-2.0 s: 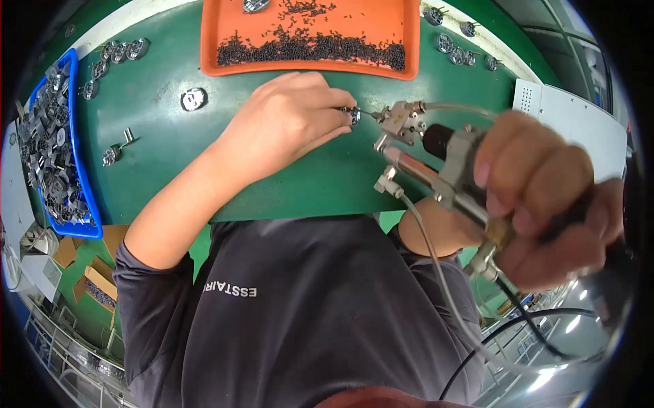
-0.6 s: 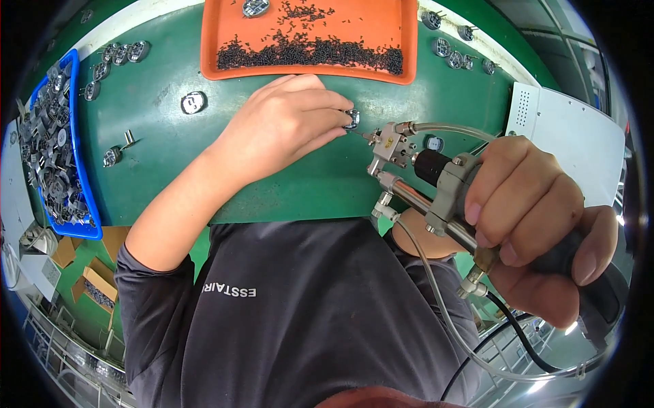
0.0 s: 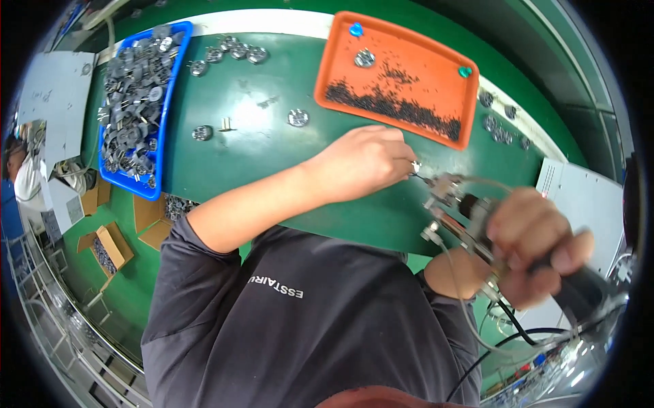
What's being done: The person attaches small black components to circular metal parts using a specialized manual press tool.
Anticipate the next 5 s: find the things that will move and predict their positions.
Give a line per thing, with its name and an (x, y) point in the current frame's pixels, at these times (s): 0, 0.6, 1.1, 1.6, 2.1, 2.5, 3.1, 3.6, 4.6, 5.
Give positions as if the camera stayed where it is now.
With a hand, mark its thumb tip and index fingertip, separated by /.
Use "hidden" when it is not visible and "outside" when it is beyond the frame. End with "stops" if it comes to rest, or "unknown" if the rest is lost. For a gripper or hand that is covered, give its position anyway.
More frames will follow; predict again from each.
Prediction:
pneumatic screwdriver press tool with hoses: (482, 219) (518, 232) (515, 232) (517, 233) (515, 229) (522, 248) (515, 246) (520, 247) (509, 230) (498, 216)
round metal part: (414, 167) (234, 59) stops
round metal part: (297, 117) (297, 117) (328, 128) (411, 164) (409, 165) (414, 171) (411, 169) (408, 167) (413, 168) (415, 171)
left hand: (399, 176)/(404, 166) (234, 71)/(227, 66) (320, 142)/(320, 135) (397, 175)/(398, 166) (396, 182)/(398, 170) (404, 188)/(399, 173) (419, 190)/(437, 172) (408, 124)/(417, 108) (397, 177)/(404, 168) (398, 179)/(407, 169)
right hand: (549, 307)/(562, 267) (563, 323)/(584, 285) (564, 334)/(585, 291) (568, 328)/(588, 281) (564, 330)/(591, 282) (564, 335)/(610, 280) (564, 350)/(601, 296) (556, 356)/(583, 310) (560, 336)/(584, 282) (549, 338)/(564, 279)

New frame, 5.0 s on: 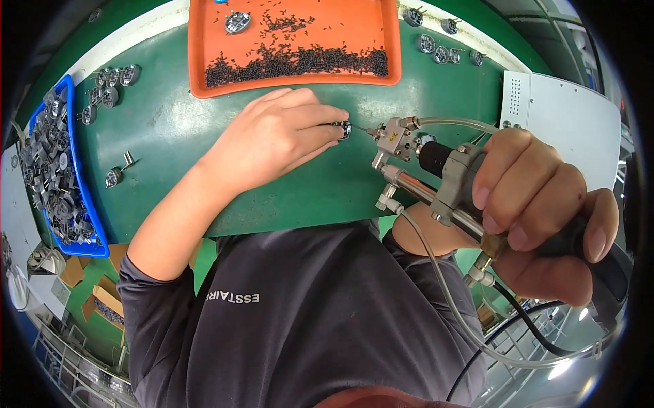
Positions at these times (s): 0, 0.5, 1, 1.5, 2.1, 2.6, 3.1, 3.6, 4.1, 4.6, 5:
pneumatic screwdriver press tool with hoses: (460, 177) (447, 169) (494, 217) (551, 175) (545, 232) (529, 198) (498, 194) (465, 177) (457, 174) (452, 172) (447, 171)
round metal part: (342, 129) (342, 128) hidden hidden (357, 138) (357, 138) (344, 136) (346, 128) stops
round metal part: hidden hidden hidden hidden outside (208, 124) stops
left hand: (327, 144)/(332, 130) (327, 143)/(332, 128) (336, 141)/(342, 130) (393, 112)/(412, 81) outside (206, 132)/(207, 97) (323, 145)/(330, 130) (333, 140)/(335, 128) stops
right hand: (554, 343)/(578, 282) (546, 353)/(577, 283) (564, 353)/(592, 304) unknown

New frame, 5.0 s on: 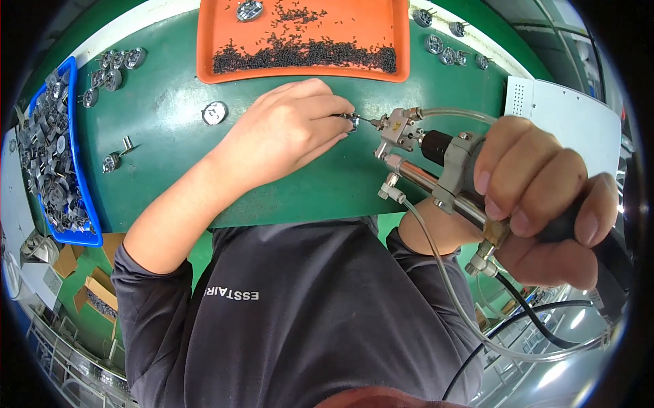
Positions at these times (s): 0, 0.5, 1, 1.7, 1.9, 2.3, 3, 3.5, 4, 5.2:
pneumatic screwdriver press tool with hoses: (460, 163) (506, 184) (489, 182) (456, 180) (454, 180) (454, 183) (434, 188) (526, 198) (523, 208) (466, 173)
round metal part: (350, 121) (350, 123) (351, 123) (352, 122) (351, 122) (354, 123) (353, 122) (136, 71) hidden (144, 75)
round metal part: hidden hidden hidden hidden hidden hidden outside outside outside (351, 125)
left hand: (338, 133)/(342, 122) (336, 134)/(343, 123) (339, 135)/(344, 121) (337, 136)/(343, 120) (338, 136)/(343, 120) (339, 136)/(346, 123) (336, 139)/(341, 129) (142, 90)/(138, 81) outside (340, 140)/(342, 128)
right hand: (574, 312)/(580, 246) (598, 299)/(614, 246) (589, 299)/(600, 251) (537, 357)/(561, 285) (534, 359)/(560, 289) (529, 357)/(568, 289) (532, 318)/(550, 248) (571, 305)/(589, 251) (574, 302)/(599, 253) (560, 313)/(583, 246)

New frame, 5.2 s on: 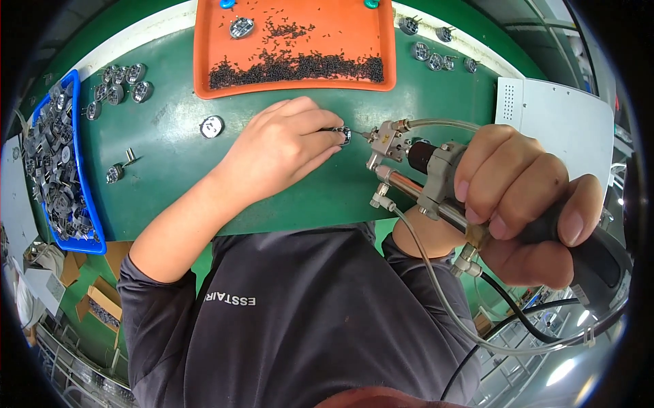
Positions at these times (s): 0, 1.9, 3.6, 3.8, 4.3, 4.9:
pneumatic screwdriver press tool with hoses: (445, 175) (433, 187) (465, 210) (463, 205) (439, 188) (430, 186)
right hand: (550, 310)/(569, 239) (536, 334)/(559, 268) (573, 310)/(587, 266) (572, 311)/(585, 267) (555, 330)/(569, 275) (580, 274)/(582, 229)

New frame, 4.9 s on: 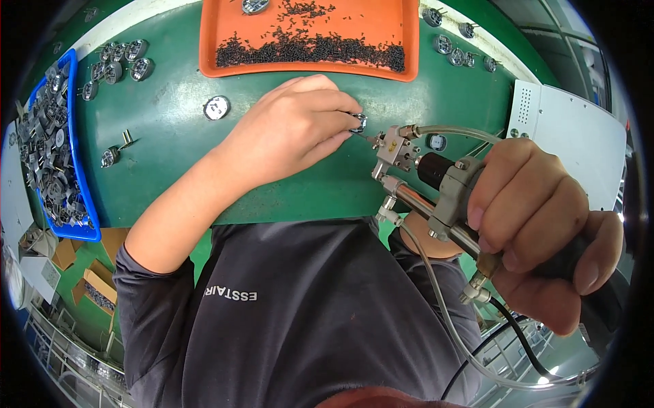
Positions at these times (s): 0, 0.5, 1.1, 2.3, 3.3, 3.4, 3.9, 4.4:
pneumatic screwdriver press tool with hoses: (457, 192) (514, 244) (510, 224) (515, 216) (483, 193) (485, 181) (526, 205) (485, 205)
round metal part: (216, 107) (216, 107) (216, 107) (350, 129) (371, 129) stops
round metal part: (358, 122) (355, 135) (209, 142) (127, 91) stops
left hand: (342, 134)/(353, 121) (348, 142)/(354, 133) (245, 141)/(201, 81) (334, 144)/(342, 130) (351, 141)/(355, 129) stops
right hand: (589, 294)/(595, 251) (564, 328)/(587, 294) (564, 321)/(599, 282) (573, 327)/(609, 290) (568, 312)/(584, 271) (585, 273)/(591, 238) (594, 311)/(615, 278) (568, 335)/(593, 289)

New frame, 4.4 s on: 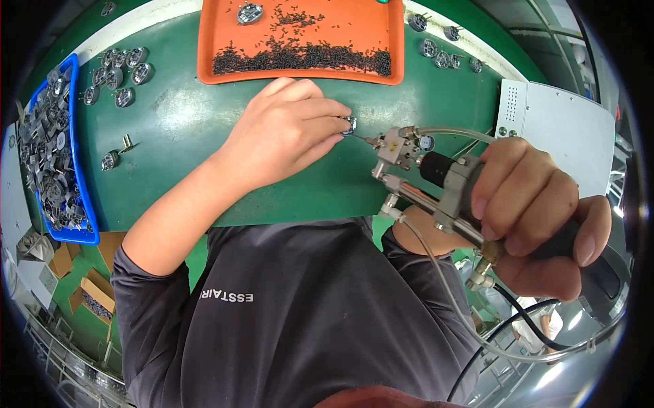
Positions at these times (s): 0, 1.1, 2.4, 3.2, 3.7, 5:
pneumatic screwdriver press tool with hoses: (460, 187) (471, 215) (481, 182) (456, 168) (454, 169) (431, 146)
round metal part: (348, 125) (335, 129) (122, 67) stops
left hand: (332, 137)/(340, 126) (321, 133)/(327, 121) (330, 138)/(335, 127) stops
right hand: (563, 313)/(584, 260) (545, 303)/(568, 259) (564, 301)/(591, 249) (555, 303)/(578, 245) (552, 306)/(578, 249) (573, 172)/(567, 129)

